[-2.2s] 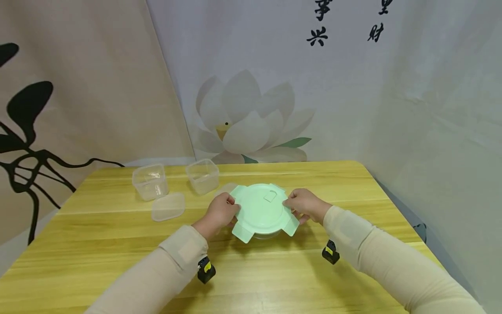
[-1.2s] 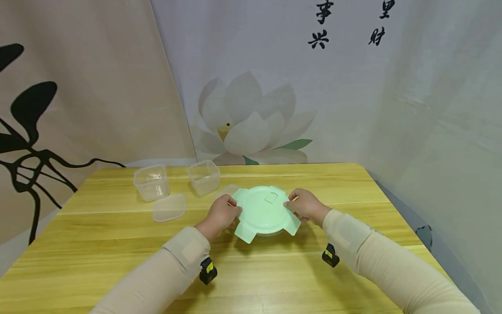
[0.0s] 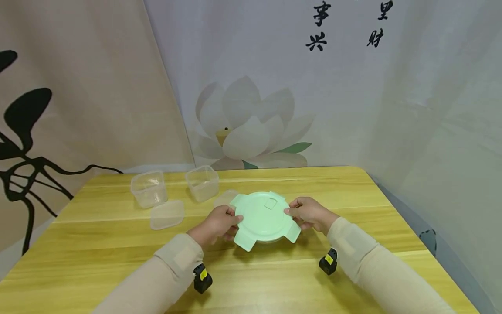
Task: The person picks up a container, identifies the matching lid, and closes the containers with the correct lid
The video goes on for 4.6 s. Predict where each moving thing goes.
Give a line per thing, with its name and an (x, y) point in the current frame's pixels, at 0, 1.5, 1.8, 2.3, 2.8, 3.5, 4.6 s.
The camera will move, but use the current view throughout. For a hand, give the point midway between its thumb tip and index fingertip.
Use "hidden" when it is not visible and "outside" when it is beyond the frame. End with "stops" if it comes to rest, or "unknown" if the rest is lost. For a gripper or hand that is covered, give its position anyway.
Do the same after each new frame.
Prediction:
left hand: (235, 218) (232, 209) (232, 208) (233, 210) (234, 210) (234, 212) (235, 221)

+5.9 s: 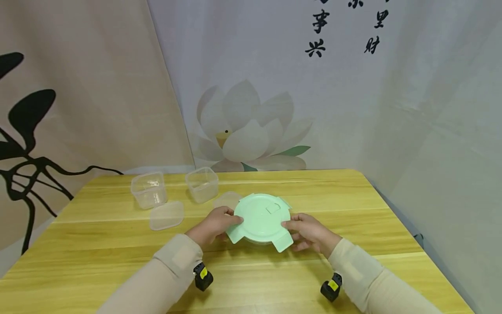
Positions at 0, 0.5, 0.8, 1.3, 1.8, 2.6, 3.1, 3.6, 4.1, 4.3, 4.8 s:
round clear glass bowl: (261, 242) (261, 244) (260, 245) (260, 245) (260, 246) (258, 246) (258, 246) (259, 246) (273, 247) (272, 248) (270, 250)
left hand: (235, 218) (236, 218) (236, 218) (238, 216) (238, 216) (232, 214) (226, 227) (230, 233) (231, 232) (230, 229) (230, 221)
right hand: (280, 223) (280, 224) (291, 206) (279, 198) (270, 204) (275, 210) (277, 213) (280, 214) (281, 216) (282, 217) (282, 221)

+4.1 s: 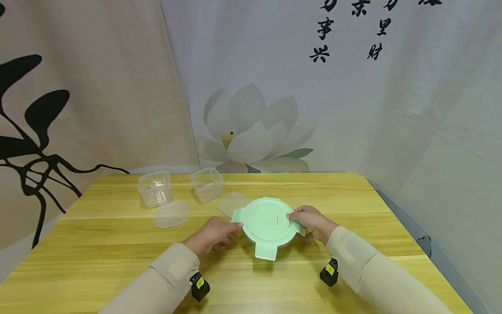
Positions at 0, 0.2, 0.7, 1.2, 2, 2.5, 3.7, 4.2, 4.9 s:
left hand: (235, 231) (235, 228) (234, 220) (236, 215) (241, 219) (242, 220) (242, 220) (241, 225) (239, 221)
right hand: (284, 216) (285, 218) (285, 222) (284, 222) (284, 222) (285, 222) (285, 222) (285, 223) (284, 230)

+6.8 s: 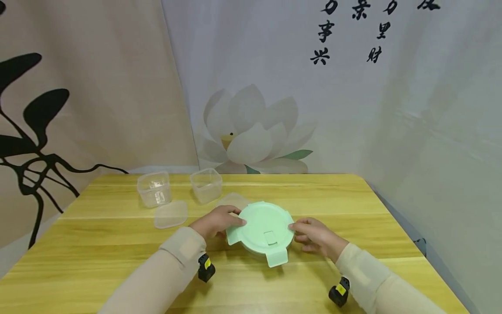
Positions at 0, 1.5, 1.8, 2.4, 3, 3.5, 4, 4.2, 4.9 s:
round clear glass bowl: (262, 253) (260, 245) (260, 243) (277, 242) (272, 246) stops
right hand: (287, 225) (279, 215) (281, 213) (283, 214) (282, 219) stops

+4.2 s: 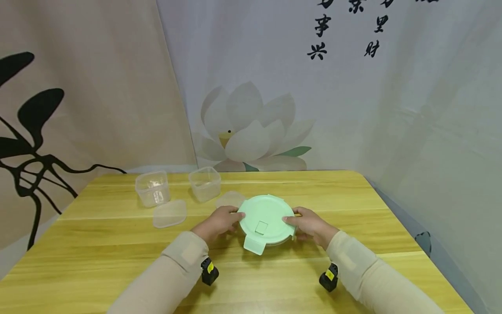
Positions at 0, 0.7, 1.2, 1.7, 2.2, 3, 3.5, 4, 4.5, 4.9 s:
right hand: (280, 216) (280, 215) (280, 215) (280, 215) (279, 212) (283, 219) (282, 213) (274, 204) (278, 210) (282, 217)

